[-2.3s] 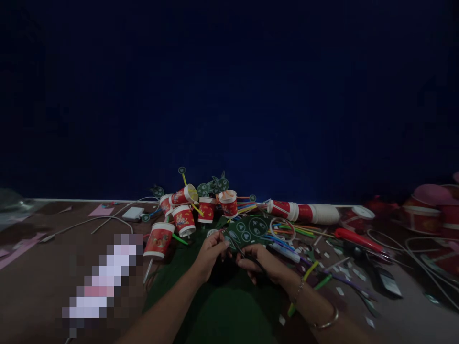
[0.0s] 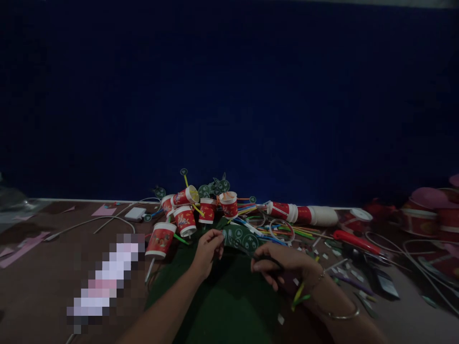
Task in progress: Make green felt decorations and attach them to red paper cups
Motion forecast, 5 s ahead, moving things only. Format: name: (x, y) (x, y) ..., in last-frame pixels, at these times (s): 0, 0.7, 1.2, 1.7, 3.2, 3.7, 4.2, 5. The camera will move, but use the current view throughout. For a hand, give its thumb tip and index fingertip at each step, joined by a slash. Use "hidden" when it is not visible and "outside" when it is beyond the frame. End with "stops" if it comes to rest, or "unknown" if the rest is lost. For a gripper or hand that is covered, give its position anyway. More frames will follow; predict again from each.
green patterned felt piece: (241, 239) (242, 246) (246, 250) (246, 252) (237, 239) (214, 239) stops
black-handled scissors: (257, 257) (255, 254) (258, 257) (250, 246) (263, 237) (252, 243) (240, 252) (241, 252)
left hand: (225, 236)/(221, 239) (233, 245)/(227, 247) (233, 247)/(228, 250) (238, 260)/(235, 270) (250, 272)/(249, 248) (229, 243)/(232, 248) (228, 240)/(230, 252) (230, 241)/(232, 249)
right hand: (254, 269)/(254, 275) (254, 266)/(256, 267) (258, 269)/(260, 269) (253, 254)/(245, 245) (252, 235)/(258, 229) (239, 248)/(243, 239) (231, 258)/(234, 260) (231, 259)/(238, 261)

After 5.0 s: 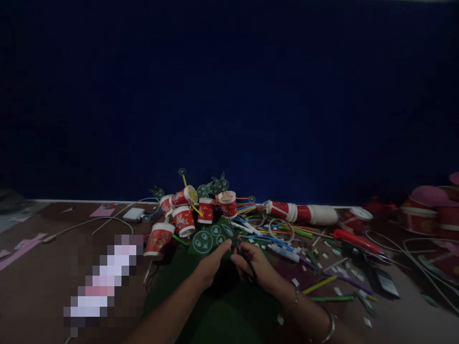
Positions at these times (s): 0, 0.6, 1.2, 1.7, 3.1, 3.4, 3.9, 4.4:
green patterned felt piece: (212, 239) (212, 238) (214, 238) (213, 235) (210, 233) (219, 220) (243, 229) (243, 228)
black-handled scissors: (240, 252) (241, 252) (243, 251) (243, 251) (243, 251) (257, 239) (263, 240) (261, 242)
left hand: (229, 241)/(231, 249) (230, 243)/(230, 252) (232, 246)/(232, 250) (229, 241)/(230, 245) (226, 239)/(225, 239) (220, 232)/(218, 230) (242, 249)/(238, 244) (237, 244)/(236, 250)
right hand: (230, 259)/(236, 261) (232, 256)/(237, 259) (234, 258)/(238, 259) (234, 259)/(240, 259) (243, 261)/(242, 264) (251, 245)/(248, 245) (247, 237)/(253, 228) (245, 239)/(252, 231)

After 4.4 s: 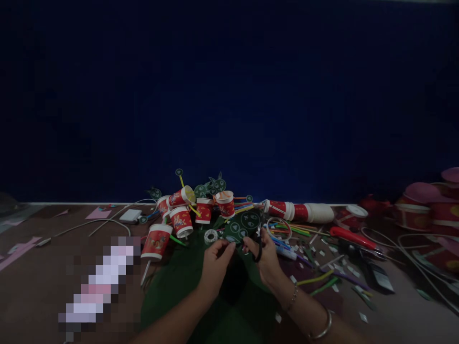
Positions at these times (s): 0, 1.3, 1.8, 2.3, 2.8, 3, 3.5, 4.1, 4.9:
green patterned felt piece: (240, 227) (215, 213) (228, 221) (230, 221) (231, 221) (232, 220) (234, 222) (236, 223) (239, 227)
black-handled scissors: (259, 241) (234, 256) (236, 252) stops
left hand: (235, 243)/(234, 249) (213, 230)/(213, 234) (224, 235)/(223, 239) (226, 236)/(224, 242) (226, 236)/(225, 241) (226, 237)/(225, 241) (227, 236)/(227, 243) (226, 234)/(226, 240) (226, 236)/(224, 245)
right hand: (243, 238)/(250, 230) (227, 270)/(229, 272) (228, 263)/(231, 264) (228, 262)/(231, 263) (228, 261)/(232, 262) (229, 260)/(233, 262) (232, 261)/(236, 264) (232, 260)/(237, 263) (230, 264)/(235, 265)

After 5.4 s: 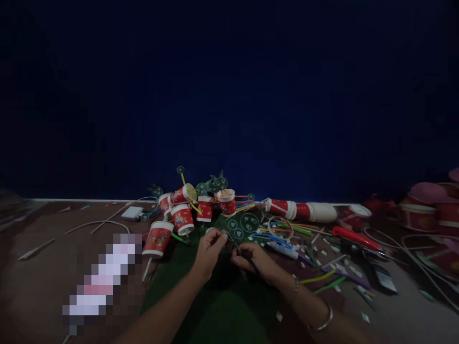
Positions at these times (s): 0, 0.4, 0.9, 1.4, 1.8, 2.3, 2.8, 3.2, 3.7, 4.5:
green patterned felt piece: (241, 226) (243, 228) (246, 232) (246, 236) (246, 236) (233, 227) (238, 238) (239, 238) stops
left hand: (228, 235)/(225, 244) (230, 236)/(226, 245) (231, 237)/(227, 246) (232, 238)/(227, 246) (230, 238)/(226, 246) (220, 229)/(217, 240) (231, 238)/(225, 247) stops
right hand: (230, 261)/(235, 263) (232, 260)/(235, 263) (235, 260)/(238, 263) (237, 258)/(240, 261) (238, 258)/(241, 261) (237, 264)/(233, 270) (240, 259)/(237, 264) (243, 258)/(241, 264) (237, 260)/(237, 261) (236, 259)/(241, 262)

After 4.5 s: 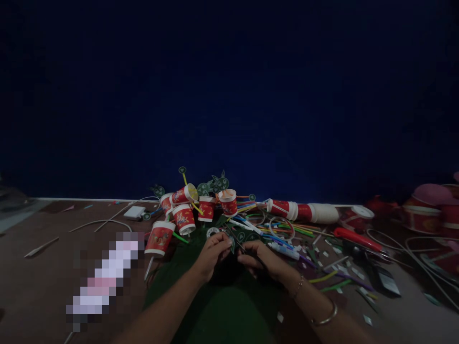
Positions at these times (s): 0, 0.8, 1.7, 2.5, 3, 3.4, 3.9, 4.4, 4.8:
green patterned felt piece: (242, 236) (243, 244) (251, 254) (222, 226) (227, 233) (229, 232) (230, 233) stops
black-handled scissors: (245, 251) (251, 255) (252, 240) (252, 238) (246, 248) (248, 243) stops
left hand: (232, 239)/(226, 248) (234, 249)/(226, 252) (231, 268)/(238, 273) (221, 231)/(220, 236) (224, 234)/(224, 239) (227, 236)/(227, 240) (228, 237)/(232, 235) (230, 237)/(234, 234) (232, 239)/(234, 240)
right hand: (237, 259)/(242, 262) (247, 268)/(249, 269) (251, 246)/(246, 236) (241, 242)/(242, 239) (239, 254)/(239, 256) (241, 247)/(242, 251) stops

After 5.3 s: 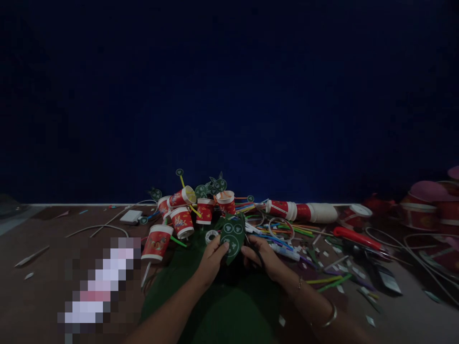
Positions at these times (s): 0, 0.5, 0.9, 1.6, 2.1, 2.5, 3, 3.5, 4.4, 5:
green patterned felt piece: (233, 237) (234, 233) (221, 231) (227, 233) (230, 234) (234, 237) (235, 243) (233, 243) (222, 238) (225, 237)
black-handled scissors: (249, 245) (249, 242) (242, 253) (242, 253) (242, 251) (244, 249) (246, 255) (244, 256) (240, 253) (241, 251)
left hand: (231, 242)/(234, 242) (231, 241)/(232, 239) (218, 232)/(216, 235) (223, 234)/(220, 240) (228, 237)/(225, 238) (230, 239)/(227, 239) (227, 237)/(226, 236) (226, 239)/(227, 236) (217, 231)/(213, 239) (224, 236)/(217, 244)
right hand: (240, 248)/(242, 252) (240, 245)/(243, 250) (234, 263)/(238, 264) (233, 262)/(238, 264) (233, 259)/(237, 262) (236, 261)/(239, 262) (241, 263)/(244, 265) (245, 261)/(241, 259) (232, 263)/(232, 261) (232, 262)/(234, 261)

